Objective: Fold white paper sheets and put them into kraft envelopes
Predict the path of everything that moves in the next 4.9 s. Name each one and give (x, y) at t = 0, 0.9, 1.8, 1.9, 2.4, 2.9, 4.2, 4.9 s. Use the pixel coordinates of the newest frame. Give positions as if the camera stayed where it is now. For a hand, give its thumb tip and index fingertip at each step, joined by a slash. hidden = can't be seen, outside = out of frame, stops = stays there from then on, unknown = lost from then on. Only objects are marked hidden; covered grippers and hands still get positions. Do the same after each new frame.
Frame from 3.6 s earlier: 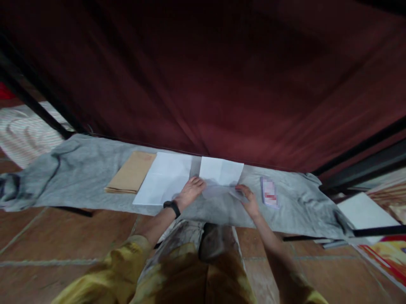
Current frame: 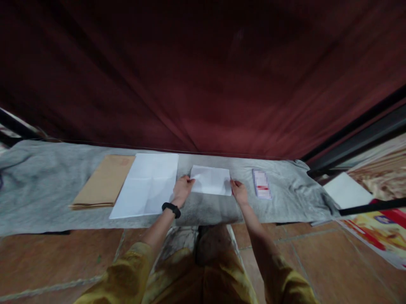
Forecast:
white paper sheet: (211, 181) (209, 184) (209, 186) (208, 189) (208, 186) (209, 190) (210, 190) (202, 191)
left hand: (194, 180)/(192, 183) (192, 186)/(190, 189) (194, 190)/(192, 192) (193, 193)/(191, 197) (211, 205)/(210, 193) (210, 215)/(208, 198) (198, 182)/(199, 178) (189, 193)/(186, 194)
right hand: (232, 181)/(230, 188) (230, 188)/(231, 190) (210, 196)/(210, 186) (210, 198)/(209, 188) (212, 202)/(206, 191) (218, 200)/(219, 189) (210, 207)/(208, 197) (211, 221)/(206, 206)

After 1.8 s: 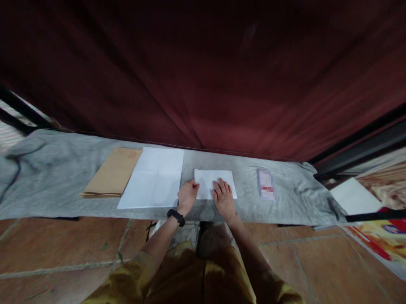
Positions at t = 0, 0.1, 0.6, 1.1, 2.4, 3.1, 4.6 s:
white paper sheet: (213, 183) (212, 185) (212, 183) (213, 186) (214, 187) (207, 188) (205, 189)
left hand: (198, 186)/(196, 188) (197, 189)/(195, 192) (215, 202)/(214, 189) (213, 212)/(211, 195) (203, 178)/(204, 175) (194, 188)/(191, 189) (191, 195)/(189, 195)
right hand: (214, 192)/(214, 183) (213, 195)/(213, 185) (216, 199)/(210, 188) (222, 198)/(223, 186) (213, 204)/(212, 193) (214, 217)/(210, 203) (221, 197)/(218, 198)

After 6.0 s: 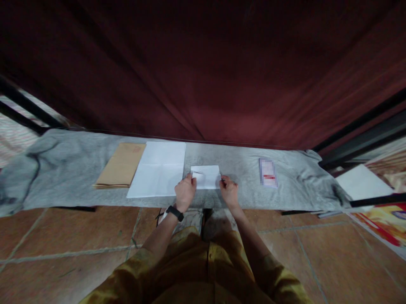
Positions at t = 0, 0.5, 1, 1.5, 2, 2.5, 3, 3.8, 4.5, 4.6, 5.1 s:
left hand: (194, 180)/(191, 179) (194, 187)/(195, 180) (194, 186)/(195, 181) (194, 187)/(196, 181) (193, 185)/(193, 179) (194, 182)/(193, 178) (194, 181)/(192, 177) (198, 183)/(198, 179) (209, 201)/(207, 186) (209, 203)/(207, 187) (210, 207)/(206, 188)
right hand: (222, 182)/(220, 178) (221, 181)/(220, 177) (222, 179)/(220, 176) (220, 182)/(220, 177) (219, 181)/(218, 178) (219, 179)/(218, 177) (218, 178)/(219, 175) (218, 178)/(219, 174) (204, 187)/(201, 180) (203, 190)/(200, 181) (210, 195)/(209, 182)

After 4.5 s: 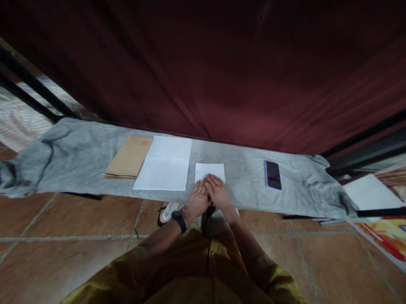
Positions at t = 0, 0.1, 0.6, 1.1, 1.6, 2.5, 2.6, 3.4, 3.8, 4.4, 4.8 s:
left hand: (213, 199)/(211, 184) (213, 201)/(212, 184) (213, 204)/(211, 185) (213, 205)/(210, 185) (212, 204)/(210, 185) (212, 188)/(210, 176) (211, 189)/(209, 176) (209, 193)/(209, 180) stops
right hand: (209, 184)/(206, 177) (208, 187)/(205, 178) (214, 192)/(214, 180) (220, 192)/(222, 181) (210, 195)/(210, 183) (217, 193)/(217, 181) (217, 193)/(217, 182) (213, 179)/(213, 170) (222, 176)/(225, 168) (223, 175)/(223, 176) (227, 175)/(227, 178)

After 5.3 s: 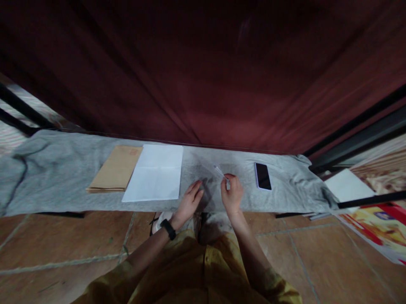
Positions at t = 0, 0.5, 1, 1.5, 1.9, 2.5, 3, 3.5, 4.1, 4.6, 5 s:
white paper sheet: (213, 170) (207, 183) (208, 182) (205, 182) (205, 182) (206, 181) (206, 181) (202, 181) (201, 173) (201, 172) (209, 172)
left hand: (202, 191)/(203, 183) (199, 188)/(198, 183) (199, 178)/(201, 171) (202, 197)/(203, 187) (198, 194)/(202, 187) (195, 193)/(202, 185) (195, 193)/(201, 188) (195, 192)/(202, 188) (200, 186)/(202, 179) (202, 182)/(199, 172) (196, 181)/(198, 173)
right hand: (224, 181)/(222, 178) (201, 201)/(199, 192) (223, 185)/(222, 180) (220, 186)/(221, 179) (221, 186)/(220, 180) (221, 185)/(220, 179) (219, 181)/(218, 175) (207, 175)/(205, 172) (206, 165)/(203, 167) (205, 165)/(203, 167) (198, 171)/(196, 167)

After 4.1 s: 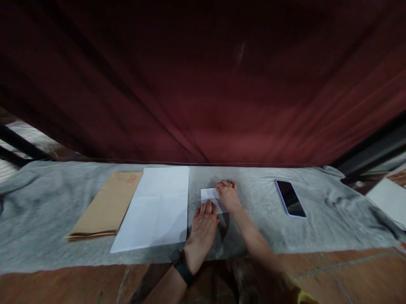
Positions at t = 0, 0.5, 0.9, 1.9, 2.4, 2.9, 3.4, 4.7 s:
white paper sheet: (213, 198) (214, 198) (224, 196) (221, 199) (221, 198) (222, 198) (222, 197) (218, 200)
left hand: (214, 218)/(216, 207) (215, 211)/(210, 197) (208, 211)/(209, 198) (192, 209)/(192, 198) (188, 210)/(187, 197) (199, 205)/(200, 194) (202, 211)/(206, 203) (206, 210)/(208, 198)
right hand: (218, 187)/(215, 190) (217, 188)/(215, 189) (210, 197)/(207, 191) (210, 201)/(207, 192) (210, 201)/(207, 192) (210, 202)/(207, 192) (211, 202)/(207, 193) (233, 206)/(231, 195)

